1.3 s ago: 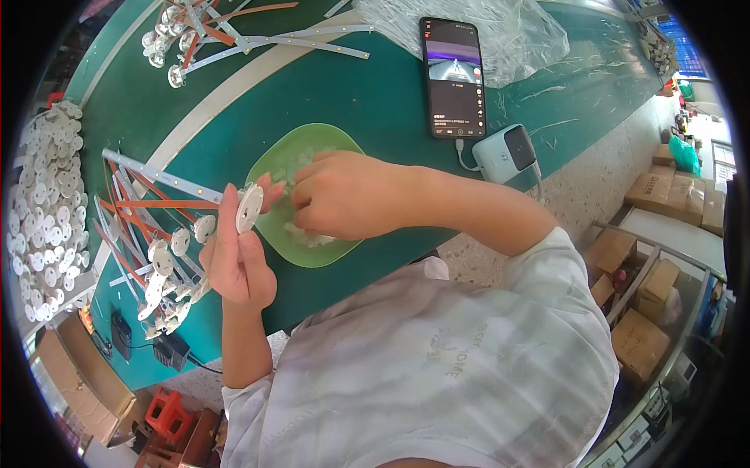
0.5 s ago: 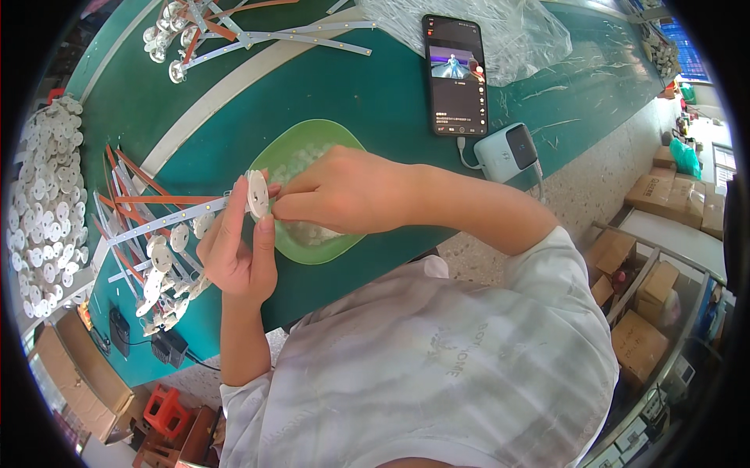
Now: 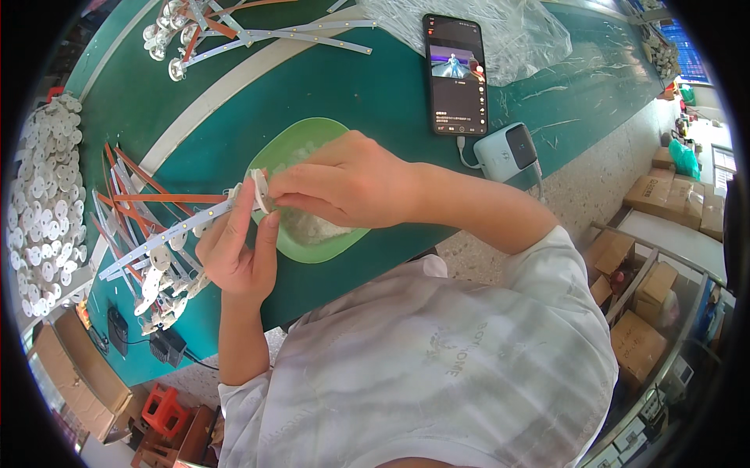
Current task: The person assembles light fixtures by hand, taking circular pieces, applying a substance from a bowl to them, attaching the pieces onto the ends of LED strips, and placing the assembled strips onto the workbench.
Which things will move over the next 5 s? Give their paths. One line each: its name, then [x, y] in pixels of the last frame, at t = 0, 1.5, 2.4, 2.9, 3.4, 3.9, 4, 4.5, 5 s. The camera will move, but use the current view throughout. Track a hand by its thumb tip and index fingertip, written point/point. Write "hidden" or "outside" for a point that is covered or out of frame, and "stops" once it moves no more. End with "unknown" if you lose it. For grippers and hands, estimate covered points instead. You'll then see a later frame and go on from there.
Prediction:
LED strip with round white base: [182, 227] [187, 239] [186, 237] [99, 175] [112, 244] hidden hidden hidden hidden
LED strip with round white base: [277, 34] [277, 34] [277, 34] [277, 34] [277, 34] [277, 34] [277, 34] [279, 24] [305, 127]
left hand: [272, 211]/[248, 172] [276, 228]/[238, 195] [278, 229]/[250, 205] [170, 224]/[149, 200] [137, 269]/[134, 252] [155, 206]/[132, 186] [161, 164]/[143, 142] [184, 84]/[198, 67] [135, 220]/[143, 205]
right hand: [293, 207]/[281, 196] [292, 220]/[274, 219] [289, 219]/[278, 215] [292, 215]/[274, 213] [302, 205]/[293, 202] [293, 206]/[308, 193] [291, 209]/[312, 188] [290, 209]/[288, 187] [288, 211]/[277, 192]

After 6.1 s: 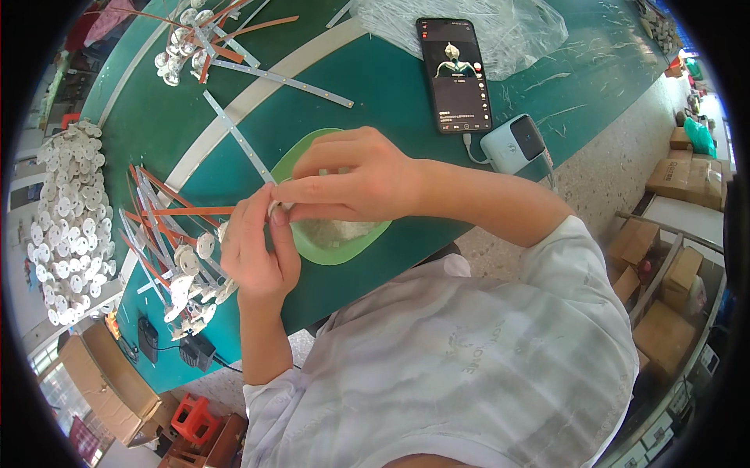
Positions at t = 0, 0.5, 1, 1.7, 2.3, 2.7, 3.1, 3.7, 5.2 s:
LED strip with round white base: [243, 143] [242, 141] [235, 162] [234, 156] [225, 153] [197, 173] [219, 161] [229, 165] [225, 165]
left hand: [276, 207]/[273, 183] [304, 214]/[281, 187] [299, 208]/[277, 193] [303, 213]/[292, 177] [294, 211]/[284, 177] [259, 197]/[244, 172] [277, 197]/[263, 167] [289, 206]/[267, 173] [290, 210]/[260, 173]
right hand: [302, 214]/[289, 199] [311, 210]/[299, 204] [305, 200]/[299, 185] [313, 205]/[302, 202] [308, 208]/[297, 197] [332, 226]/[330, 208] [339, 216]/[328, 211] [315, 210]/[316, 203] [316, 198]/[304, 194]

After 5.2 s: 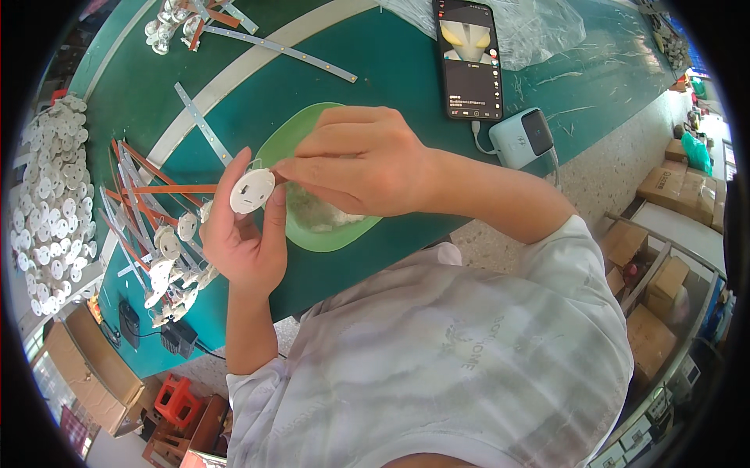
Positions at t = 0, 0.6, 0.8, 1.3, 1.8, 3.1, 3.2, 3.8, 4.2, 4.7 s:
LED strip with round white base: [211, 138] [211, 136] [182, 156] [191, 194] [193, 224] [194, 225] [191, 218] [66, 220] [92, 246] [101, 249]
left hand: [280, 189]/[250, 148] [278, 192]/[243, 144] [275, 188]/[224, 133] [281, 199]/[252, 147] [283, 206]/[245, 163] [292, 202]/[266, 160] [291, 200]/[266, 158] [119, 257]/[111, 230] [120, 265]/[115, 252] outside/[240, 463]
right hand: [310, 178]/[298, 172] [308, 175]/[289, 165] [305, 179]/[296, 171] [301, 192]/[300, 190] [302, 206]/[294, 198] [305, 189]/[293, 177] [304, 187]/[292, 175] [298, 193]/[296, 190] [304, 185]/[304, 184] [309, 184]/[304, 184]

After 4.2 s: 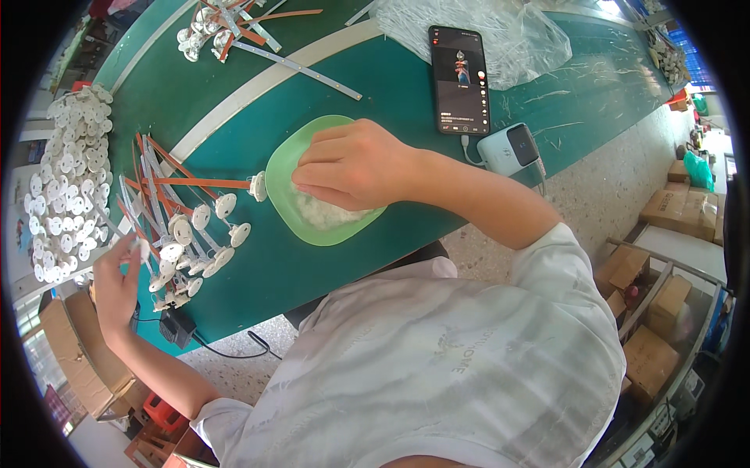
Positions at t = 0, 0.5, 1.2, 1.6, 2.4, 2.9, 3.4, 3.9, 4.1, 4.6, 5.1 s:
LED strip with round white base: [108, 222] [123, 220] stops
LED strip with round white base: [291, 64] [291, 64] [286, 63] [285, 62] [278, 54] [265, 65] [279, 123] [156, 110] [220, 101] [209, 132] [218, 150]
left hand: [132, 245]/[128, 234] [273, 430]/[211, 402] [250, 194]/[233, 198] [291, 182]/[283, 175] [270, 182]/[263, 178] [266, 182]/[262, 176] [232, 168]/[200, 150] [231, 186]/[217, 169] [265, 208]/[257, 141] [298, 207]/[288, 160] [304, 203]/[297, 158]
right hand: [310, 185]/[311, 183] [315, 185]/[310, 183] [348, 94]/[357, 79] [353, 96]/[358, 87] [327, 97]/[321, 84] [314, 127]/[299, 106] [381, 63]/[336, 76] [315, 158]/[324, 127] [312, 212]/[296, 224] [304, 197]/[297, 185] [309, 198]/[301, 182]

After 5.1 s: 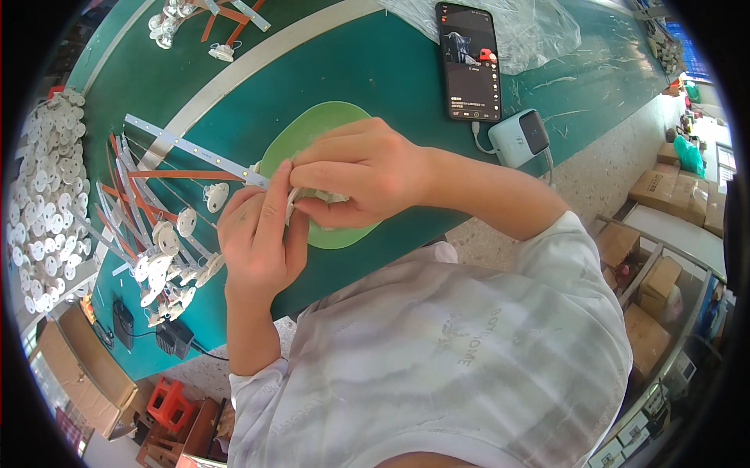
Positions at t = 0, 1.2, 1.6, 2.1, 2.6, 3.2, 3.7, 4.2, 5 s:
LED strip with round white base: [199, 152] [168, 148] [188, 156] [201, 151] [185, 174] [192, 221] [187, 207] [195, 233] [119, 163]
left hand: [301, 202]/[294, 154] [267, 184]/[256, 154] [265, 193]/[240, 141] [289, 199]/[264, 145] [274, 197]/[250, 143] [285, 203]/[265, 157] [278, 211]/[264, 165] [296, 211]/[271, 170] [222, 198]/[206, 158]
right hand: [308, 197]/[300, 183] [339, 205]/[323, 193] [329, 192]/[322, 190] [317, 185]/[308, 184] [317, 187]/[304, 186] [303, 191]/[299, 185] [313, 212]/[301, 205] [306, 202]/[299, 196] [311, 193]/[290, 190]

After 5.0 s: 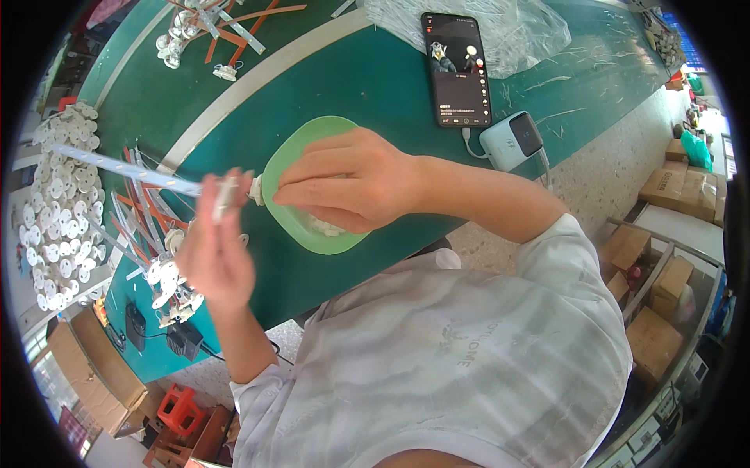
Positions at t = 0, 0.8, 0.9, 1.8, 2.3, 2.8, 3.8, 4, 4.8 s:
LED strip with round white base: [135, 172] [127, 246] hidden hidden hidden hidden hidden hidden hidden
LED strip with round white base: [255, 28] [255, 28] [255, 28] [180, 187] [140, 129] [238, 127] [218, 139] [215, 154] [220, 149]
left hand: [228, 204]/[212, 169] [130, 269]/[119, 237] [150, 227]/[145, 190] [210, 193]/[194, 166] [176, 249]/[121, 243] [328, 231]/[278, 193] [300, 187]/[275, 146] stops
right hand: [308, 200]/[287, 197] [315, 198]/[301, 201] [319, 193]/[306, 195] [310, 187]/[299, 189] [313, 194]/[299, 195] [310, 196]/[291, 188] [310, 188]/[295, 182] [314, 186]/[291, 184] [310, 189]/[291, 192]

